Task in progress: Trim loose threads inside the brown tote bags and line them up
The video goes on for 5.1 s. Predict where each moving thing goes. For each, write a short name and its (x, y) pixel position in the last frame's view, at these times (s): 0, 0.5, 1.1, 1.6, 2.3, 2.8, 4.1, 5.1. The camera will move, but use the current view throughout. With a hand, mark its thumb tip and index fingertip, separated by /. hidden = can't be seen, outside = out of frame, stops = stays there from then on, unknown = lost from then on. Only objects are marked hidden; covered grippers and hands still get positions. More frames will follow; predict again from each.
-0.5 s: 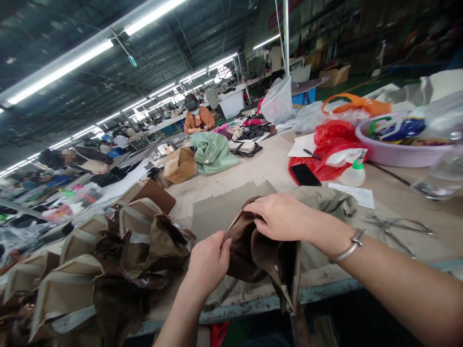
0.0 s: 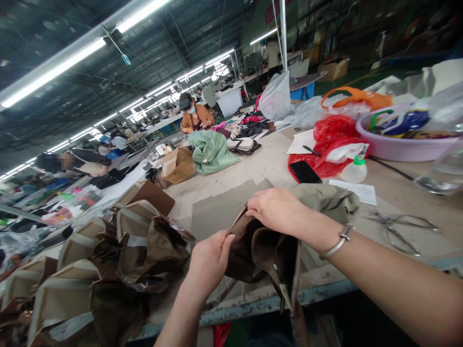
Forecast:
brown tote bag: (262, 251) (260, 250) (259, 250) (258, 251) (260, 247) (260, 248) (264, 245) (261, 241)
left hand: (230, 237)/(230, 246) (231, 236)/(228, 250) (230, 234)/(226, 249) (245, 219)/(243, 220) (244, 213)/(240, 223) (245, 212)/(241, 222) (257, 204)/(249, 212) (260, 196)/(256, 199)
right hand: (249, 210)/(256, 214) (248, 209)/(254, 211) (249, 208)/(248, 205) (251, 206)/(253, 209) (261, 200)/(262, 201) (260, 198)/(263, 200) (267, 193)/(270, 193) unknown

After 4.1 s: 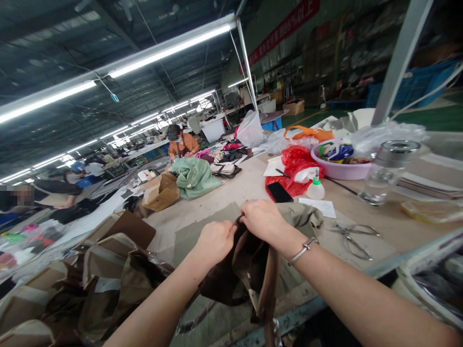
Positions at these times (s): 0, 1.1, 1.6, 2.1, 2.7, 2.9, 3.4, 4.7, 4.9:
brown tote bag: (243, 268) (241, 264) (243, 265) (232, 266) (233, 287) (233, 275) (238, 276) (235, 263) (234, 263)
left hand: (235, 227)/(229, 236) (237, 219)/(235, 222) (238, 218)/(232, 220) (225, 217)/(222, 225) (191, 265)/(186, 283) (198, 259)/(195, 250) (240, 253)/(231, 240) (233, 226)/(230, 231) (233, 225)/(230, 231)

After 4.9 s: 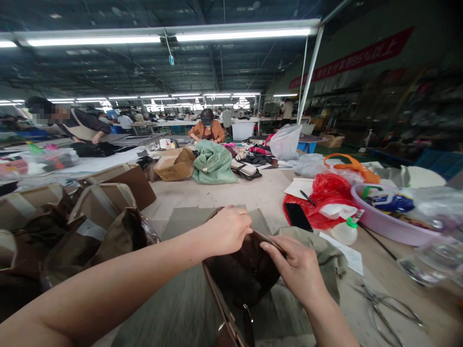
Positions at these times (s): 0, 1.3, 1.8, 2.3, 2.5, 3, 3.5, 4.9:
brown tote bag: (239, 275) (239, 279) (250, 289) (252, 274) (245, 272) (248, 291) (250, 293) (269, 293)
left hand: (252, 230)/(245, 235) (251, 232)/(243, 232) (261, 238)/(254, 240) unknown
right hand: (266, 245)/(260, 242) (261, 239)/(258, 243) (287, 250)/(290, 264) (291, 251)/(297, 266) (290, 250)/(294, 264) (278, 246)/(282, 258) (282, 248)/(289, 265) (302, 258)/(312, 279)

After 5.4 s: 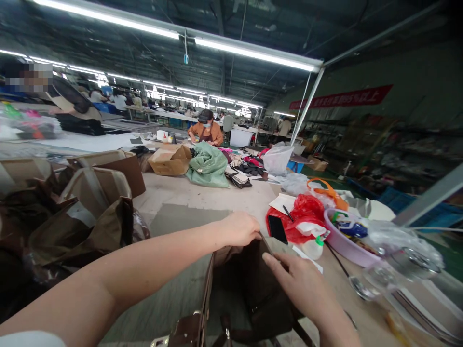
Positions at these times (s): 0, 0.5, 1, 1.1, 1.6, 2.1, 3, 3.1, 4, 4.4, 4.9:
brown tote bag: (250, 294) (252, 292) (235, 321) (240, 323) (241, 320) (238, 316) (235, 314) (235, 312) (229, 313) (227, 312) (230, 308)
left hand: (261, 238)/(253, 238) (245, 255)/(257, 217) (228, 256)/(246, 240) (240, 269)/(251, 247) (250, 252)/(243, 251) (251, 249)/(245, 248) (245, 255)/(244, 243) (245, 255)/(243, 243) (239, 251)/(243, 233) (237, 248)/(240, 240) (241, 245)/(243, 242)
right hand: (267, 257)/(271, 271) (271, 250)/(276, 261) (271, 276)/(276, 289) (271, 275)/(276, 289) (274, 291)/(283, 312) (259, 255)/(260, 252) (255, 254)/(258, 245) (256, 252)/(256, 240) (265, 262)/(271, 272) (253, 254)/(255, 235) (253, 242)/(250, 244)

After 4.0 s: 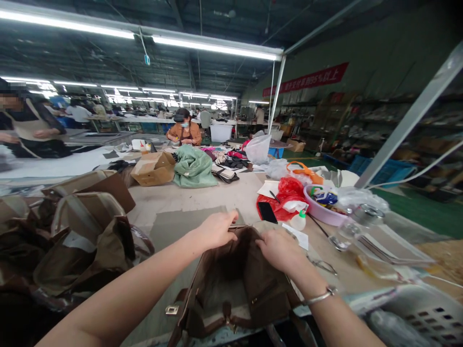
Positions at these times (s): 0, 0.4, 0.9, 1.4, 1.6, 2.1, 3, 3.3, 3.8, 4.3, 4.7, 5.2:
brown tote bag: (235, 287) (233, 287) (235, 283) (237, 284) (238, 283) (237, 282) (232, 280) (231, 279) (234, 280) (232, 280) stops
grey-green cloth: (271, 230) (271, 230) (271, 230) (271, 230) (271, 230) (271, 230) (271, 230) (271, 230) (271, 230) (271, 230) (271, 230) (273, 243)
left hand: (235, 238)/(236, 223) (232, 236)/(234, 229) (235, 233)/(237, 230) (235, 228)/(235, 231) (235, 226)/(234, 230) (234, 225)/(236, 220) (233, 229)/(229, 232) (231, 227)/(224, 234) (231, 227)/(224, 235) (232, 229)/(224, 236) (236, 234)/(234, 224) (242, 224)/(235, 230)
right hand: (258, 241)/(263, 248) (246, 237)/(245, 222) (245, 228)/(243, 231) (245, 228)/(246, 233) (245, 227)/(247, 233) (244, 225)/(246, 231) (244, 224)/(245, 228) (244, 224)/(245, 229) (245, 230)/(242, 224) (244, 222)/(245, 233) (281, 216)/(270, 218) (270, 260)/(272, 243)

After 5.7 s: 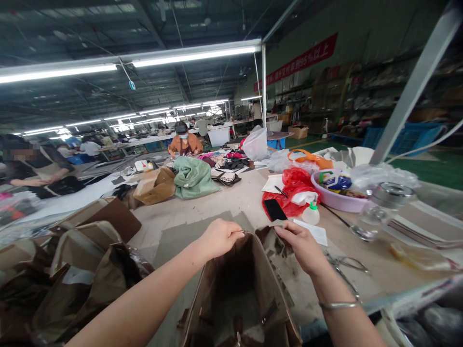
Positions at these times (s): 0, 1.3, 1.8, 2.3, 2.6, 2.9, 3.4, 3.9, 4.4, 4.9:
brown tote bag: (237, 297) (240, 290) (239, 292) (243, 281) (241, 281) (241, 279) (242, 277) stops
grey-green cloth: (279, 255) (266, 247) (268, 254) (266, 240) (265, 249) (268, 257) (273, 247) (276, 256) (274, 250) (288, 244)
left hand: (244, 234)/(241, 241) (243, 232)/(239, 239) (242, 231)/(239, 238) (243, 231)/(240, 239) (244, 233)/(241, 240) (244, 232)/(249, 228) (243, 232)/(247, 235) (242, 233)/(242, 232) (244, 233)/(246, 231) (247, 233)/(249, 234)
right hand: (276, 228)/(275, 233) (253, 226)/(256, 234) (250, 227)/(256, 234) (261, 220)/(259, 223) (249, 228)/(255, 237) (253, 221)/(254, 229) (266, 218)/(269, 228) (252, 231)/(262, 238) (262, 219)/(264, 226) (295, 219)/(291, 216)

